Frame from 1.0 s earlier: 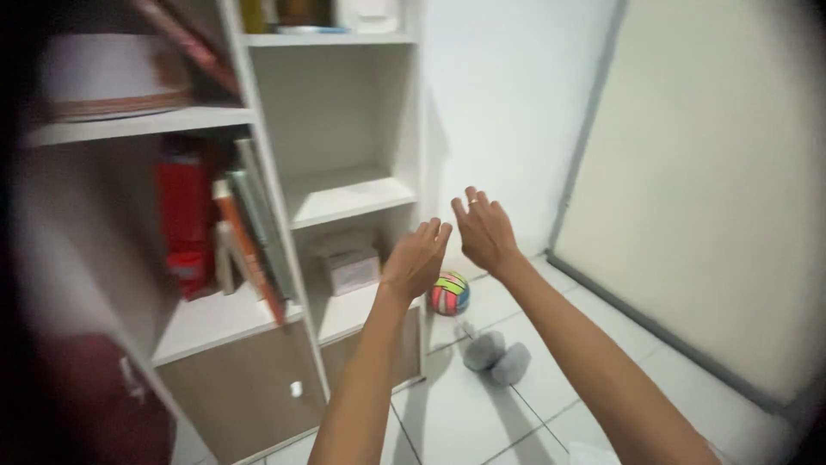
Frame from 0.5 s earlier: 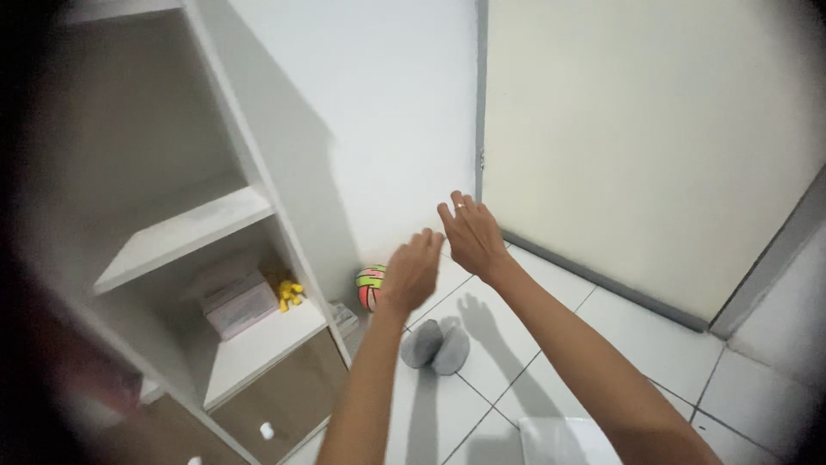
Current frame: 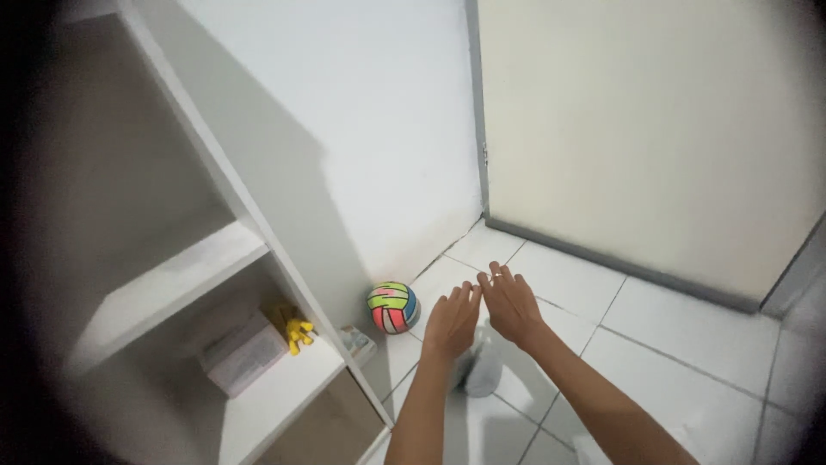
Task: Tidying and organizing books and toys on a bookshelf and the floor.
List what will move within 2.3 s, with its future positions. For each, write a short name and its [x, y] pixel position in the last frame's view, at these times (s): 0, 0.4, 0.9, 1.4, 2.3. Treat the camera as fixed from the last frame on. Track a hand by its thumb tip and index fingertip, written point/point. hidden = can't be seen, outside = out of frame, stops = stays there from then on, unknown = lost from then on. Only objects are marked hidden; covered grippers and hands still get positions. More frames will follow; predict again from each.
pale green and white plastic item: hidden hidden outside outside [425, 330]
left hand: [466, 317]/[471, 288] [465, 331]/[473, 306] [492, 448]/[481, 409] outside [416, 292]/[424, 270]
right hand: [498, 298]/[487, 279] [497, 321]/[490, 296] [520, 409]/[523, 396] outside [430, 290]/[429, 279]

